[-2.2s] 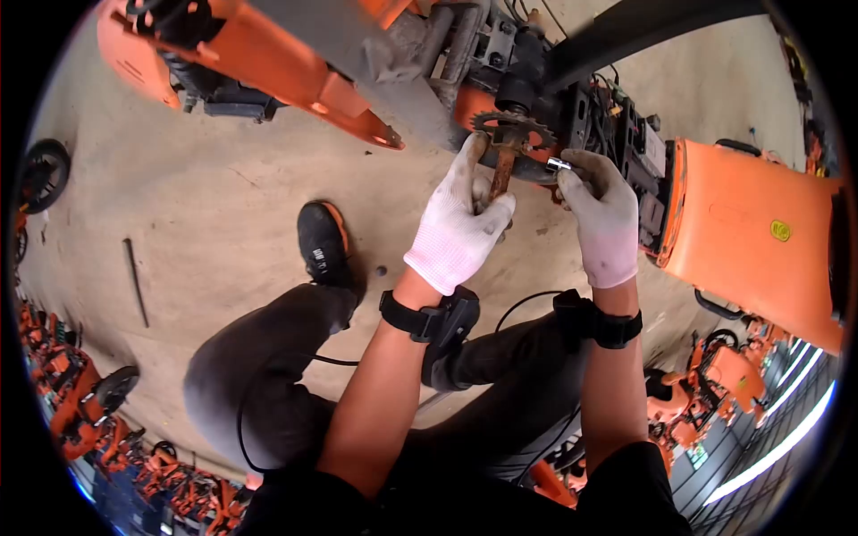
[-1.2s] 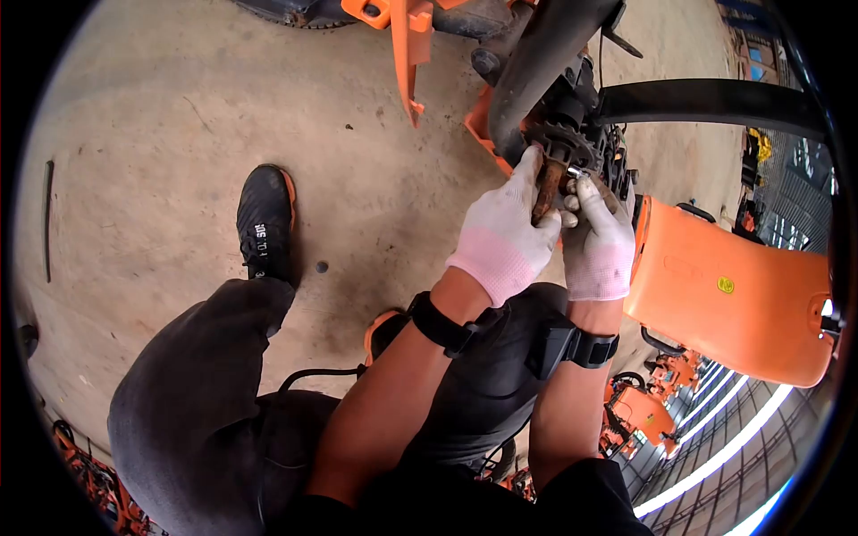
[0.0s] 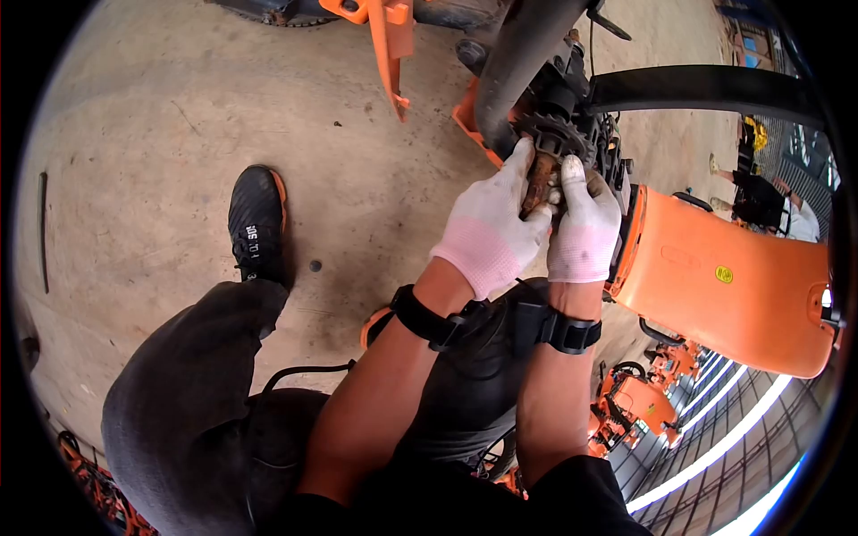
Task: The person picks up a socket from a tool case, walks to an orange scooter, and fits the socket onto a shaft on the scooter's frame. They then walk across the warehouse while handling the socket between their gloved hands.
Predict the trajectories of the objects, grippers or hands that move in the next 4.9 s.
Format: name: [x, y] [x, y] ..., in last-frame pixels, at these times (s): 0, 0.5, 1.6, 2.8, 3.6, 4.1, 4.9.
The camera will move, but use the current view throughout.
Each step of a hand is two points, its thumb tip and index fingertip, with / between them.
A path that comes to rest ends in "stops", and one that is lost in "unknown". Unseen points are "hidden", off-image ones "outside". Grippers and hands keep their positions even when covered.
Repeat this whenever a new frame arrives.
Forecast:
small silver metal socket: hidden hidden [574, 152] [594, 176] [597, 178] [569, 160] [562, 159]
left hand: [539, 203]/[518, 138] [538, 204]/[517, 136] [542, 195]/[532, 145] [541, 195]/[529, 148] [546, 197]/[538, 146] [540, 203]/[534, 140] [542, 205]/[530, 137]
right hand: [575, 153]/[558, 165] [576, 147]/[558, 168] [561, 142]/[567, 163] [590, 179]/[610, 164] [594, 175]/[591, 166] [582, 162]/[581, 160] [577, 153]/[568, 165]

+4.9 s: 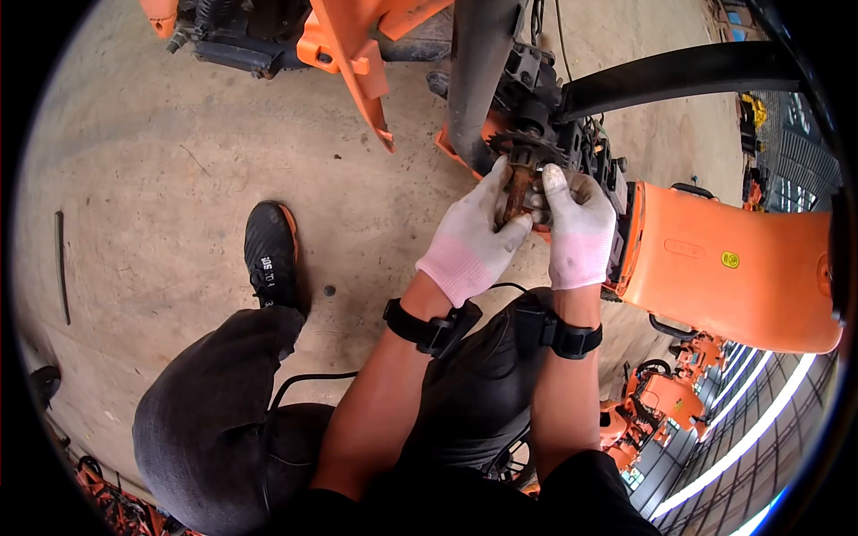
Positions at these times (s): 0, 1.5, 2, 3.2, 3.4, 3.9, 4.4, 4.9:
small silver metal socket: [540, 170] [557, 214] [635, 259] hidden hidden hidden hidden hidden
left hand: [524, 217]/[508, 153] [506, 203]/[493, 203] [630, 235]/[623, 215] unknown
right hand: [553, 162]/[548, 175] [550, 223]/[572, 202] [627, 266]/[658, 245] unknown

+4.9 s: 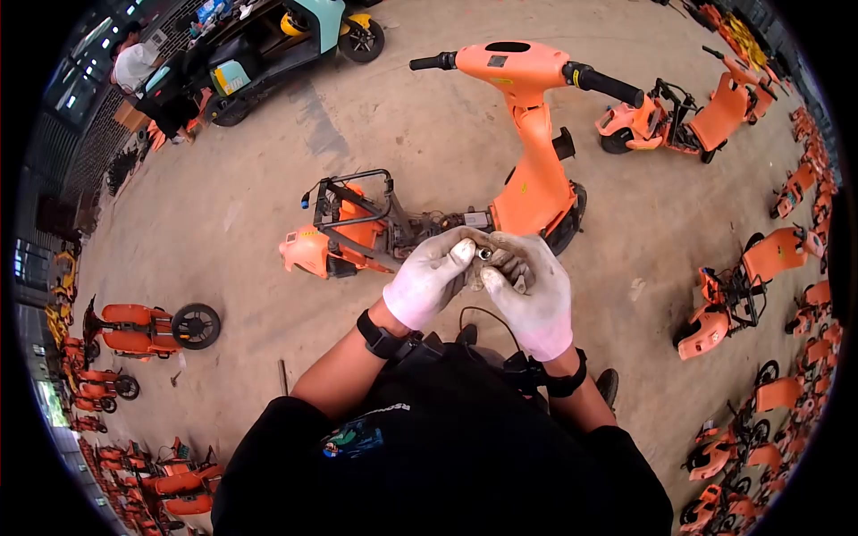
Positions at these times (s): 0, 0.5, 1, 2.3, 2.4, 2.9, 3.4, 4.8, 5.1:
small silver metal socket: [484, 253] [461, 258] [465, 260] [422, 283] [416, 281] [274, 290] hidden hidden hidden
left hand: [468, 238]/[494, 237] [449, 248]/[460, 238] [458, 272]/[459, 240] [417, 291]/[414, 263] [409, 292]/[406, 265] [260, 297]/[258, 279] [173, 339]/[172, 332] [172, 350]/[175, 343] [198, 321]/[205, 318]
right hand: [489, 273]/[495, 235] [466, 273]/[467, 244] [473, 257]/[471, 244] [429, 276]/[429, 267] [420, 276]/[419, 267] [277, 286]/[282, 281] [178, 335]/[184, 331] [184, 345]/[190, 341] [212, 321]/[226, 318]

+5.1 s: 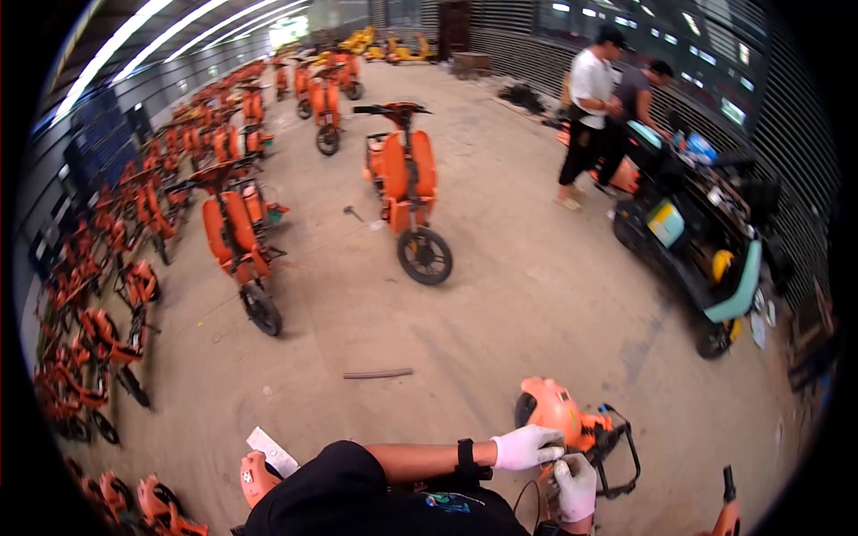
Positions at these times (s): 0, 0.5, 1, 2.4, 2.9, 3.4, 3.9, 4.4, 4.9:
left hand: [560, 449]/[557, 446] outside unknown
right hand: [559, 460]/[556, 464] outside unknown

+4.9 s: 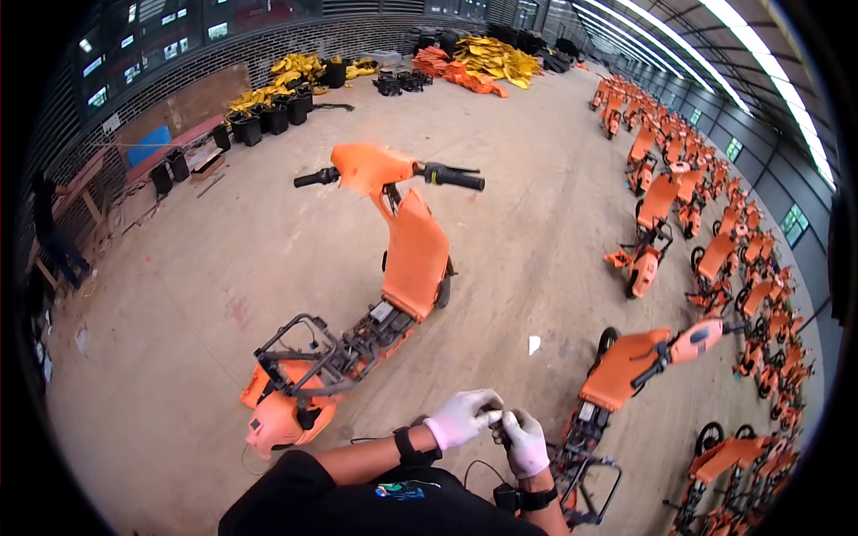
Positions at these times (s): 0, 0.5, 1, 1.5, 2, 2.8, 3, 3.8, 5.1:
small silver metal socket: [500, 415] [600, 261] [594, 186] [602, 165] [600, 130] [615, 115] [615, 109] [608, 101] [597, 88]
left hand: [498, 413]/[498, 404] [589, 248]/[588, 244] [500, 203]/[496, 205] [582, 149]/[581, 150] [599, 127]/[598, 127] [615, 114]/[615, 116] [615, 108]/[615, 110] [608, 99]/[608, 101] [594, 86]/[593, 87]
right hand: [507, 412]/[498, 415] [605, 257]/[598, 262] [596, 184]/[591, 187] [603, 161]/[601, 165] [601, 127]/[598, 133] [617, 114]/[614, 118] [617, 107]/[615, 111] [608, 101]/[608, 103] [597, 87]/[596, 88]

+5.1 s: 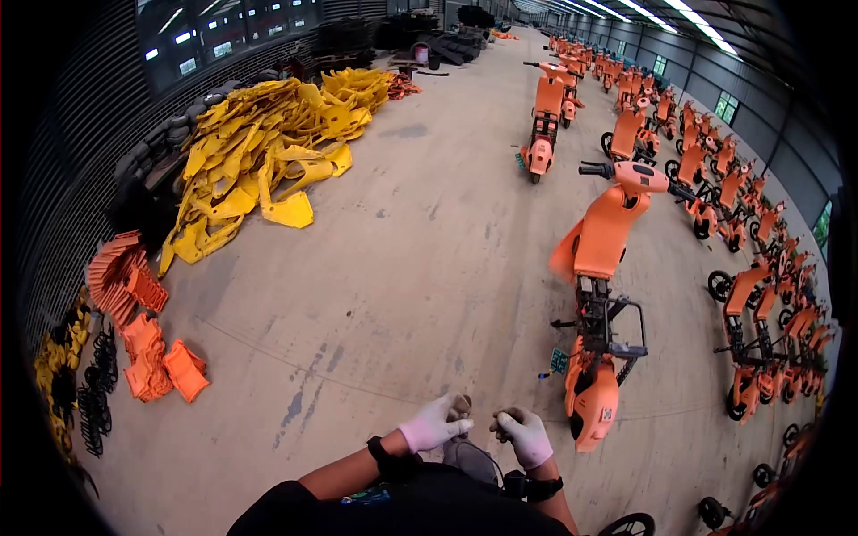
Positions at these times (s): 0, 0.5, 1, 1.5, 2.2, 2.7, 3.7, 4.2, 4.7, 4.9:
small silver metal socket: [497, 417] [471, 215] [494, 128] [487, 93] [487, 71] [487, 61] [508, 52] [516, 50] stops
left hand: [472, 420]/[467, 411] [468, 209]/[469, 213] [495, 122]/[494, 130] [487, 91]/[488, 93] [489, 72]/[488, 72] [489, 61]/[487, 63] [508, 52]/[508, 54] [516, 49]/[516, 50] stops
right hand: [501, 411]/[494, 412] [479, 209]/[475, 213] [495, 125]/[492, 124] [489, 90]/[487, 96] [489, 69]/[489, 75] [488, 57]/[488, 62] [509, 49]/[509, 52] [516, 49]/[516, 52] [521, 46]/[521, 48] [522, 45]/[522, 46]

